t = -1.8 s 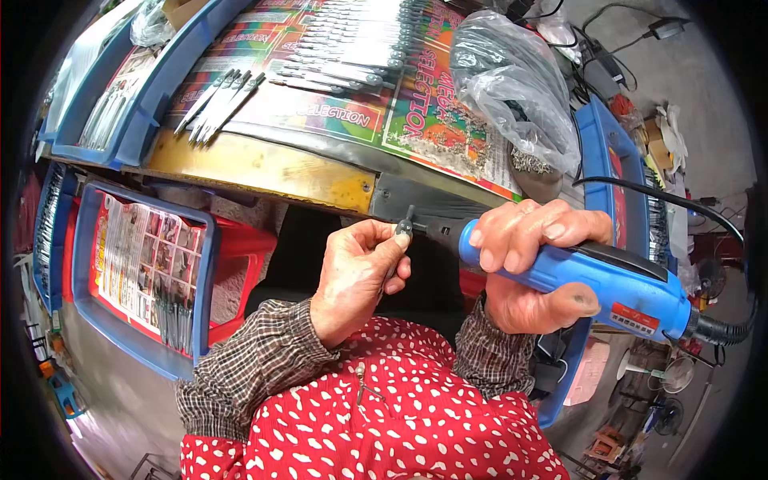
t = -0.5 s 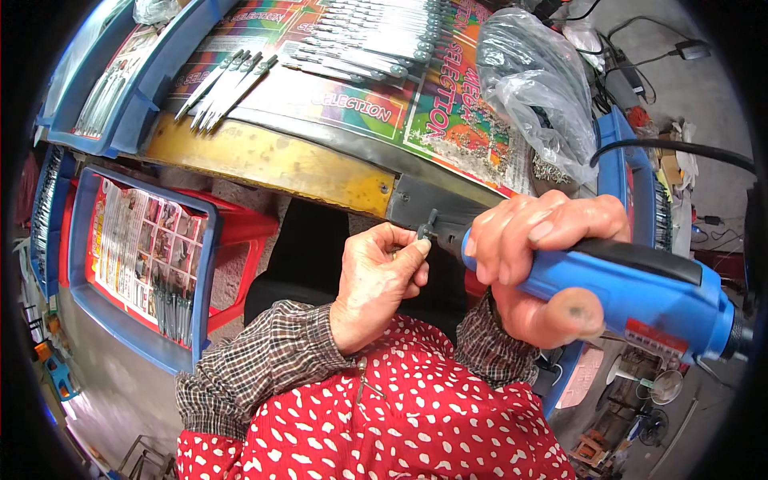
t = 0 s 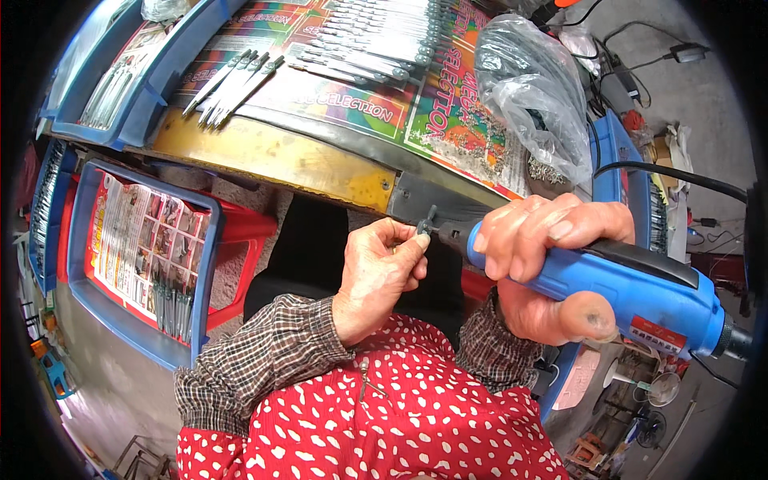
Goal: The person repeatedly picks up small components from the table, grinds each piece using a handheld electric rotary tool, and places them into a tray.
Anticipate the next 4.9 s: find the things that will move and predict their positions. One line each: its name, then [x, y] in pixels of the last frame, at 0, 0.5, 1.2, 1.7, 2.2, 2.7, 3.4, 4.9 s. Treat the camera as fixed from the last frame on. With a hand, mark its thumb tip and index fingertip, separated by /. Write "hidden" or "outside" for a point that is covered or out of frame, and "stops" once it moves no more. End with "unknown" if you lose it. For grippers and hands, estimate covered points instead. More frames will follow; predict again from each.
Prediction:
blue electric rotary tool: [594, 282] [587, 270] [594, 309] [598, 286] [598, 277] [599, 274] [604, 270] [607, 233]
slim metal component with dark tip: [422, 233] [424, 234] [421, 232] [287, 144] [231, 70] hidden hidden hidden
slim metal component with dark tip: [329, 74] [329, 74] [329, 74] [329, 74] [329, 74] [329, 74] hidden [469, 123]
left hand: [426, 236]/[424, 242] [426, 237]/[424, 245] [427, 236]/[425, 243] [291, 145]/[293, 124] [233, 73]/[230, 57] [251, 64]/[261, 38] [399, 90]/[400, 72] [434, 133]/[452, 113]
right hand: [603, 368]/[565, 229] [538, 350]/[562, 220] [548, 373]/[573, 259] [584, 309]/[578, 234] [579, 294]/[573, 228] [566, 290]/[573, 227] [574, 284]/[580, 228] [604, 221]/[601, 192]

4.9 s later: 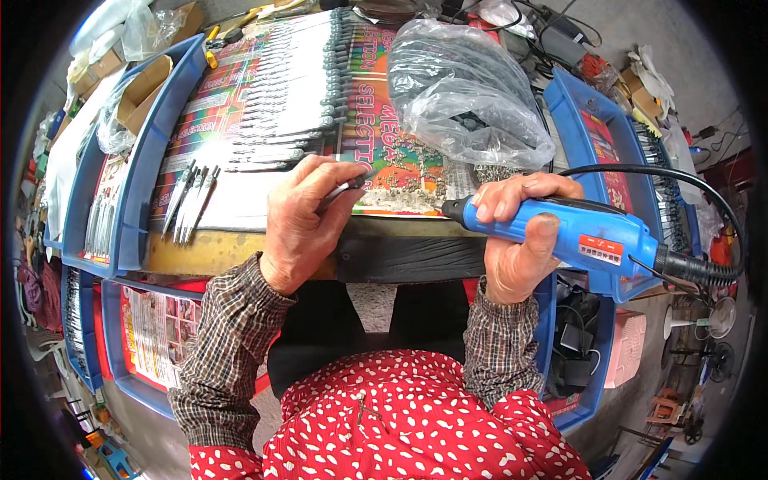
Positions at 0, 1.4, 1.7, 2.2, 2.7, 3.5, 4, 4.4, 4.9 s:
blue electric rotary tool: [554, 228] [567, 214] [564, 221] [563, 224] [572, 227] [577, 234] [585, 243] [582, 257] [578, 269]
slim metal component with dark tip: [340, 191] [401, 208] [400, 209] [404, 208] [408, 210] [408, 210] [406, 208] [391, 213] [371, 220]
left hand: [354, 190]/[359, 166] [408, 211]/[403, 203] [400, 213]/[396, 207] [399, 211]/[405, 204] [402, 215]/[406, 209] [396, 219]/[407, 206] [396, 212]/[405, 199] [386, 220]/[394, 207] [370, 228]/[374, 215]
right hand: [538, 221]/[539, 181] [557, 203]/[546, 166] [556, 218]/[544, 171] [550, 222]/[544, 175] [573, 225]/[556, 178] [581, 232]/[562, 185] [592, 247]/[572, 192] [589, 270]/[572, 207] [577, 286]/[564, 213]

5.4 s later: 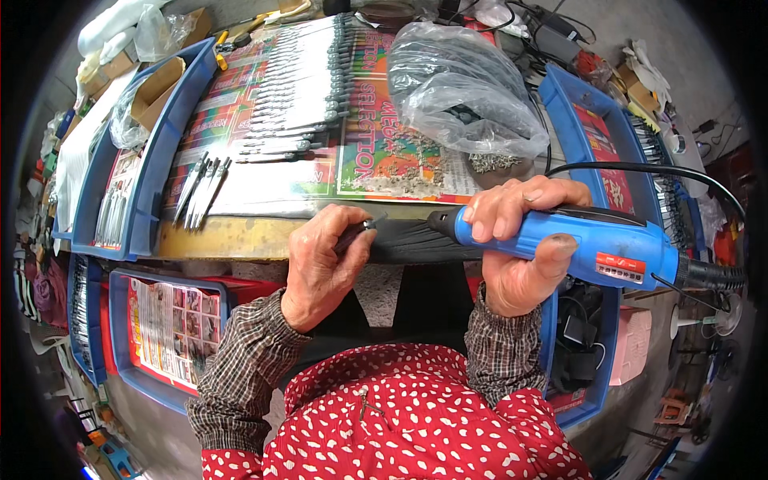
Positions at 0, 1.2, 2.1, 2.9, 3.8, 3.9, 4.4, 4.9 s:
blue electric rotary tool: [559, 238] [515, 272] [505, 281] [501, 282] [463, 254] [474, 259] [469, 273] [462, 274]
slim metal component with dark tip: [353, 233] [355, 274] [376, 278] [382, 266] stops
left hand: [365, 235]/[362, 220] [361, 278]/[367, 268] [381, 271]/[386, 275] [387, 266]/[391, 271] stops
right hand: [555, 251]/[542, 188] [483, 306]/[499, 220] [478, 317]/[489, 233] [476, 333]/[482, 238] [463, 279]/[431, 202] [455, 293]/[438, 206] [490, 335]/[440, 222] [486, 355]/[434, 235]

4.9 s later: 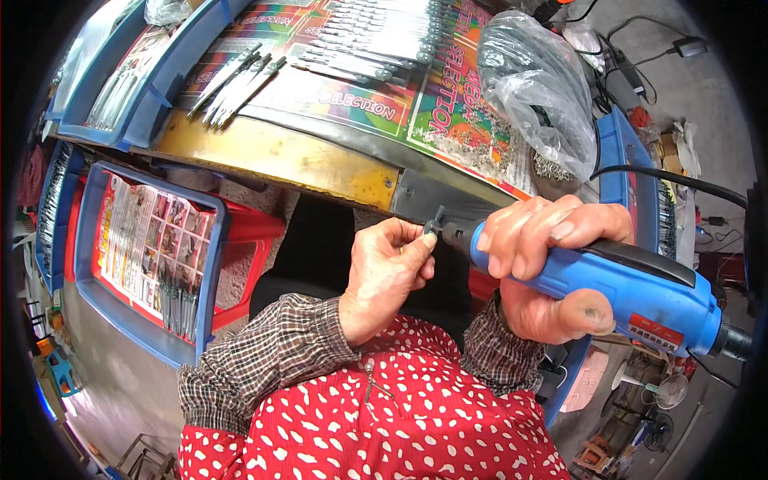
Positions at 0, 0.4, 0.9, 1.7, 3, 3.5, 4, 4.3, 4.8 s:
slim metal component with dark tip: [430, 233] [431, 234] [427, 229] [229, 74] hidden hidden hidden hidden hidden
bunch of slim metal components: [236, 86] [236, 86] [236, 86] [236, 86] [241, 64] [241, 65] [247, 69] [222, 48] [194, 45]
left hand: [434, 235]/[433, 243] [435, 237]/[433, 248] [434, 232]/[433, 240] [244, 94]/[224, 69] [271, 85]/[233, 74] [263, 78]/[244, 68] [267, 86]/[252, 65] [250, 63]/[247, 35] [241, 41]/[230, 26]
right hand: [599, 360]/[566, 230] [581, 349]/[550, 215] [589, 321]/[580, 228] [594, 287]/[582, 223] [590, 270]/[575, 224] [599, 278]/[581, 225] [600, 276]/[579, 223] stops

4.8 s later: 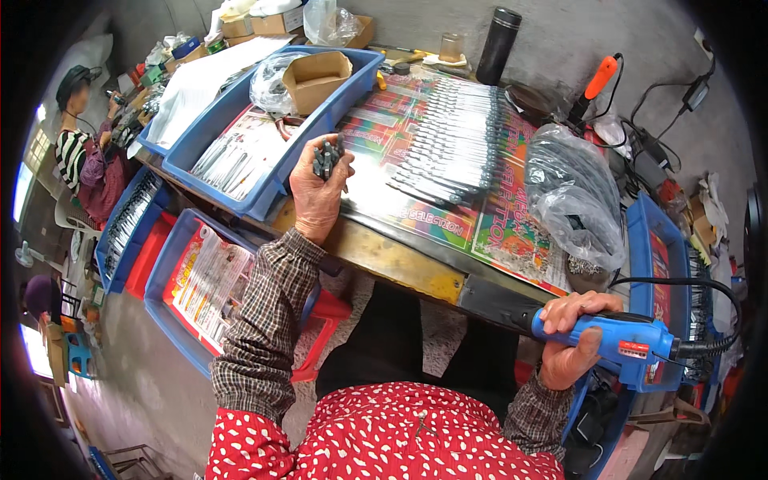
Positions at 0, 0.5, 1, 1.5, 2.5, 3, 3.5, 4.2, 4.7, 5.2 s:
blue electric rotary tool: [604, 334] [599, 336] [589, 310] [594, 311] [595, 314] [594, 320] [597, 331] [600, 340] [603, 336] [606, 336]
bunch of slim metal components: [326, 161] [316, 167] [248, 293] [234, 327] [234, 329] [232, 332] hidden hidden hidden hidden
left hand: [349, 156]/[338, 140] [344, 166]/[338, 149] [262, 301]/[258, 284] [244, 337]/[236, 323] [227, 326]/[229, 306] [223, 323]/[227, 309] [257, 295]/[262, 283] [418, 218]/[427, 213] [468, 192]/[478, 180] [467, 196]/[482, 184]
right hand: [596, 333]/[591, 302] [597, 333]/[590, 302] [607, 304]/[590, 284] [610, 306]/[593, 287] [609, 309]/[594, 290] [601, 313]/[593, 288] [595, 326]/[588, 297] [583, 334]/[581, 306] [580, 338]/[587, 308] [583, 344]/[589, 311]

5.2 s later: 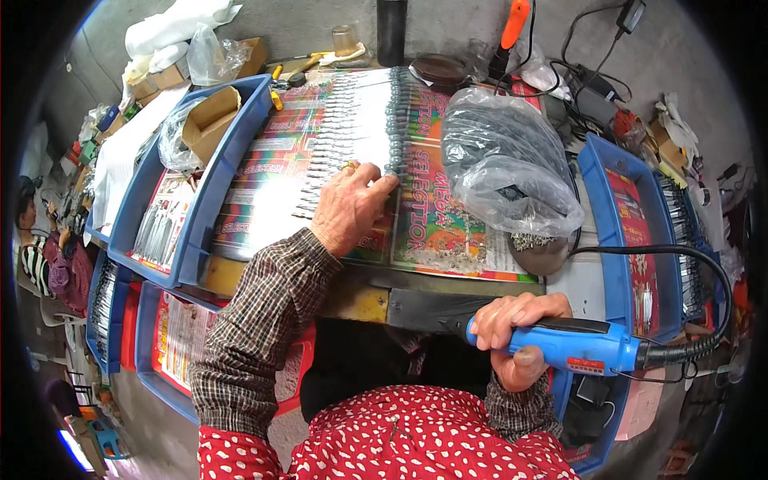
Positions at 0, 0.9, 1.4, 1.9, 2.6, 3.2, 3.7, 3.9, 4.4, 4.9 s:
blue electric rotary tool: [552, 342] [564, 333] [573, 302] [572, 296] [564, 283] [564, 277] [567, 283] [566, 295] [554, 303] [554, 302]
slim metal component with dark tip: hidden [364, 179] [361, 237] [377, 269] [415, 285] [422, 284] [427, 291] stops
left hand: [379, 199]/[391, 181] [359, 185]/[361, 167] [372, 243]/[366, 228] [389, 275]/[389, 258] [406, 292]/[415, 278] [412, 289]/[419, 280] [415, 297]/[424, 288] [414, 301]/[421, 292] [415, 303]/[416, 296] [406, 297]/[423, 285]
right hand: [519, 359]/[528, 313] [534, 346]/[535, 300] [558, 307]/[556, 265] [557, 294]/[557, 258] [548, 276]/[550, 245] [547, 267]/[548, 240] [568, 281]/[559, 247] [588, 305]/[562, 255] [589, 326]/[554, 267] [586, 322]/[553, 265]

